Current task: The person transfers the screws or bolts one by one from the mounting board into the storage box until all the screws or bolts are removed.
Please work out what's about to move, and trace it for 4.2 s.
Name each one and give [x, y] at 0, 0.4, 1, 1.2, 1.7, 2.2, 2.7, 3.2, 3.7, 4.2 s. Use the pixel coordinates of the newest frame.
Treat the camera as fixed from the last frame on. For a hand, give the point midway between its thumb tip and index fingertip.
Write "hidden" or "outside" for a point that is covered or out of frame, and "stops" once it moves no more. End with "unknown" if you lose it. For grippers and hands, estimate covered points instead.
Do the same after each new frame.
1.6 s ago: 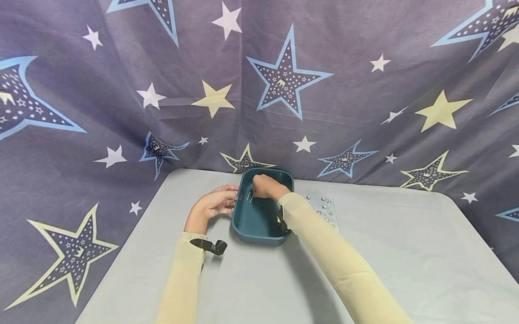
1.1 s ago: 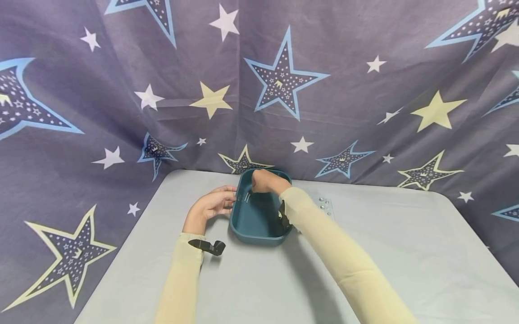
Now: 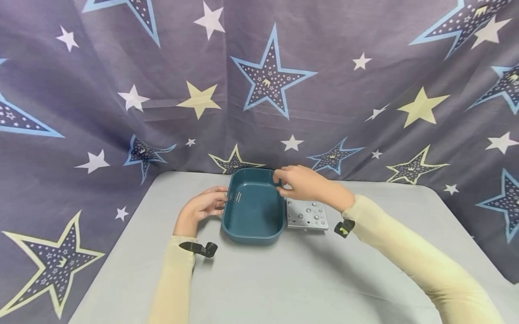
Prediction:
right hand: [270, 186] [285, 193] [290, 199] [287, 202] [285, 202] [284, 202] stops

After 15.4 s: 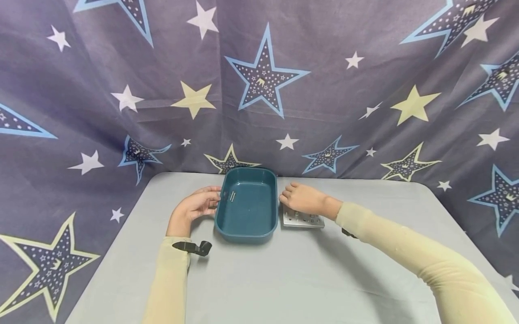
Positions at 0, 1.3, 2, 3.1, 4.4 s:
small silver screw: hidden hidden [283, 206] [278, 181] [249, 170]
right hand: [279, 199] [279, 199] [280, 198] [275, 179] [242, 166]

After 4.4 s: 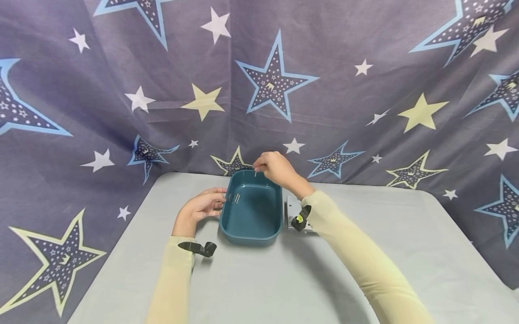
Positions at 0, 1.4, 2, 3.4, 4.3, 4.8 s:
small silver screw: [255, 173] [243, 193] [241, 198] stops
right hand: [248, 168] [238, 188] [240, 194] [238, 197] [239, 192] [254, 188]

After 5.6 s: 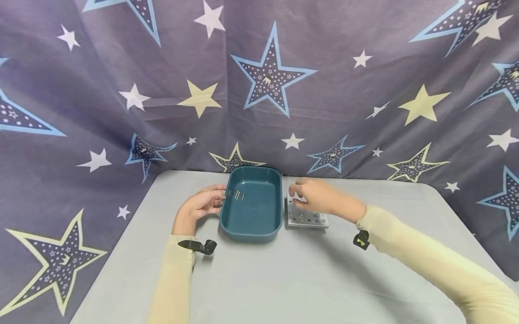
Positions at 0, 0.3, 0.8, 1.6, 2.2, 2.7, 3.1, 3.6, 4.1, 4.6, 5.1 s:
right hand: [286, 199] [285, 209] stops

